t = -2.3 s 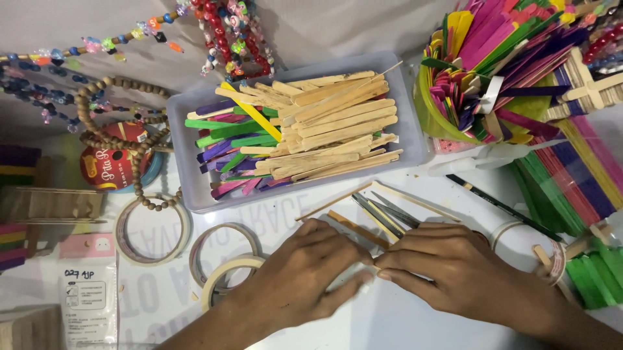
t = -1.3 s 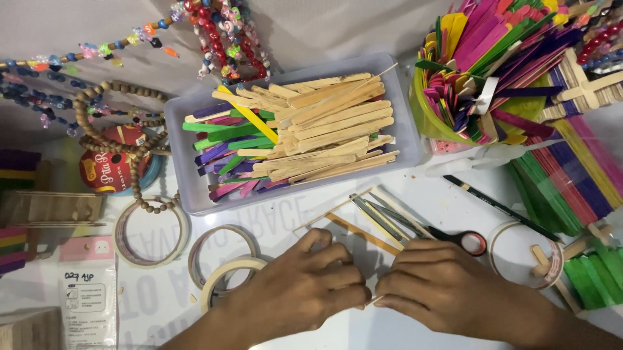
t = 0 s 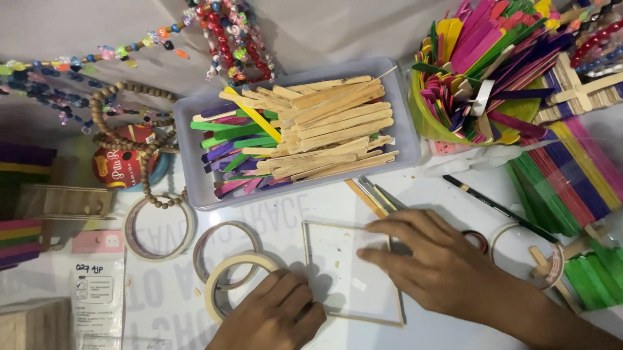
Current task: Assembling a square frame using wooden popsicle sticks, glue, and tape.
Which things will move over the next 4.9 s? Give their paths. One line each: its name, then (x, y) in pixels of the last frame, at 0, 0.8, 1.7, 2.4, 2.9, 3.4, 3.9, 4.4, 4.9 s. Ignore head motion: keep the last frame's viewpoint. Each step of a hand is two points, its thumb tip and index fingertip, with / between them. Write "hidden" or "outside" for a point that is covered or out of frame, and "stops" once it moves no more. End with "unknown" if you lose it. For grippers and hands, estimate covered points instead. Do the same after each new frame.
square popsicle stick frame: (352, 273) (334, 252) (336, 256) (336, 249) (332, 251) (332, 253) (332, 261) (334, 263) (338, 261)
white glue bottle with thin nozzle: (446, 166) (446, 166) (446, 166) (446, 166) (446, 166) (446, 166) (457, 187) (484, 228) (488, 222)
left hand: (323, 310)/(307, 313) (298, 289)/(285, 298) (366, 300)/(347, 211) (365, 297)/(362, 223) (374, 296)/(378, 237) (357, 303)/(381, 239) (354, 313)/(378, 247) (356, 317)/(377, 249) (358, 314)/(379, 252)
right hand: (384, 262)/(362, 254) (377, 300)/(355, 224) (371, 310)/(354, 220) (374, 307)/(371, 199) (385, 314)/(378, 212) (461, 204)/(496, 163) (461, 195)/(469, 181) (473, 241)/(472, 219) (474, 235)/(482, 207)

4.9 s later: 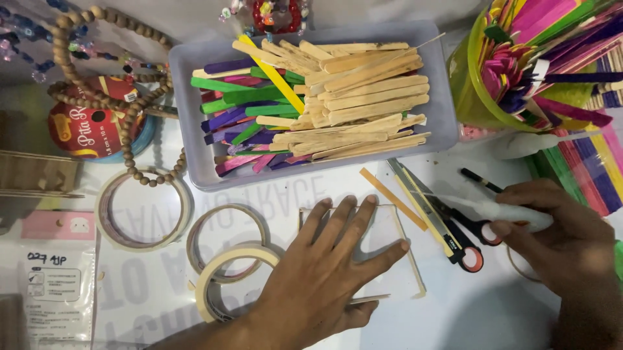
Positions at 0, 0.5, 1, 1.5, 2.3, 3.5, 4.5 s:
square popsicle stick frame: (355, 253) (357, 253) (355, 253) (350, 253) (349, 249) (352, 250) (343, 249)
white glue bottle with thin nozzle: (518, 216) (498, 234) (453, 264) (437, 266) (478, 247) (489, 186) (489, 186)
left hand: (375, 309)/(406, 245) (395, 322)/(424, 244) (392, 309)/(408, 241) (392, 302)/(380, 273) (375, 299)/(377, 268) (384, 285)/(380, 279) (389, 279)/(381, 274)
right hand: (494, 227)/(505, 199) (511, 256)/(485, 247) (445, 274)/(440, 255) (412, 286)/(422, 251) (472, 269)/(475, 247) (445, 292)/(424, 286) (420, 291)/(405, 288)

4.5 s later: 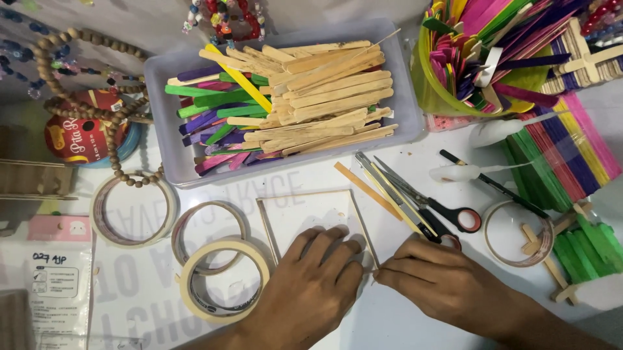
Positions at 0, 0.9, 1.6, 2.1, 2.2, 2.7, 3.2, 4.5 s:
square popsicle stick frame: (316, 239) (313, 242) (323, 235) (328, 232) (330, 232) (326, 229) (324, 232) (325, 237)
left hand: (360, 266)/(353, 262) (365, 269)/(364, 263) (365, 260)/(362, 263) (362, 284)/(356, 242) (348, 278)/(320, 197) (371, 275)/(344, 226) (381, 277)/(346, 237) (372, 280)/(339, 237)
right hand: (388, 276)/(375, 274) (380, 268)/(381, 269) (383, 263)/(390, 269) (383, 264)/(393, 275) (375, 270)/(393, 273) (391, 271)/(377, 258) (394, 266)/(380, 262) (454, 182)/(453, 169)

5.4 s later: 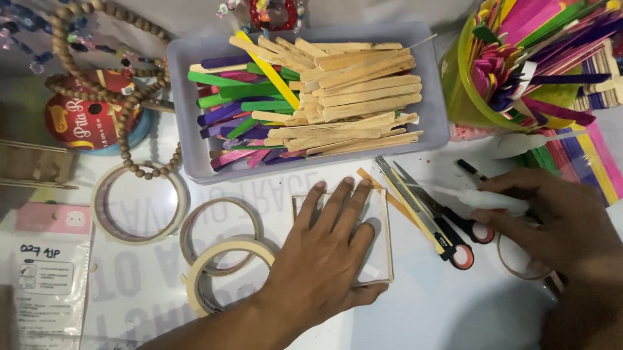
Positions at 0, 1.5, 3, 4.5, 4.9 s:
white glue bottle with thin nozzle: (494, 202) (503, 195) (502, 197) (489, 223) (488, 226)
right hand: (485, 217)/(493, 187) (476, 204)/(487, 176) (480, 207)/(480, 187) (466, 229)/(475, 198) (464, 232)/(470, 206)

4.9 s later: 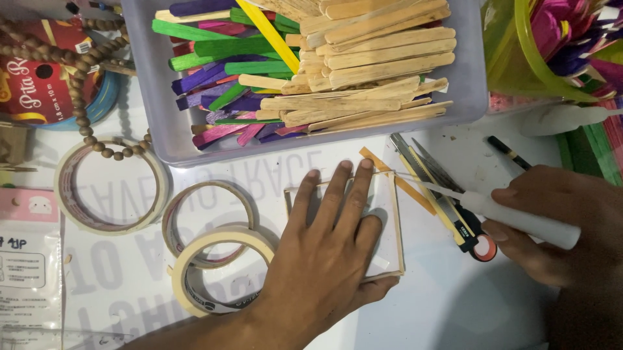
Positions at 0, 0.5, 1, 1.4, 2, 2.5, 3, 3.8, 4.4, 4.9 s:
white glue bottle with thin nozzle: (526, 221) (520, 225) (524, 218) (567, 221) (468, 195) (476, 202) (579, 193) (555, 205) (541, 213) (525, 222)
orange-brown popsicle stick: (398, 181) (398, 181) (398, 181) (398, 181) (398, 178) (403, 160) stops
right hand: (491, 223)/(500, 193) (489, 229)/(494, 192) (484, 224)/(497, 219) (519, 208)/(526, 182) (468, 212)/(506, 181) (464, 214)/(499, 184) (538, 198)/(527, 222) (513, 208)/(506, 176) (500, 218)/(495, 180) (483, 227)/(479, 193)

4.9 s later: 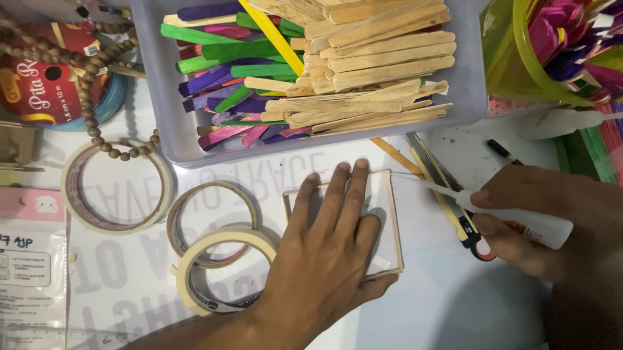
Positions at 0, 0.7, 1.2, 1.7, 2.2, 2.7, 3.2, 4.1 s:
white glue bottle with thin nozzle: (524, 221) (563, 215) (585, 186) (584, 188) (571, 198) (553, 191) (539, 190) (533, 189)
right hand: (482, 225)/(479, 193) (515, 207)/(514, 180) (579, 192)/(550, 169) (565, 184)/(533, 165) (536, 180)/(512, 173) (519, 171)/(498, 166) (503, 173)/(487, 163) (496, 176)/(484, 161)

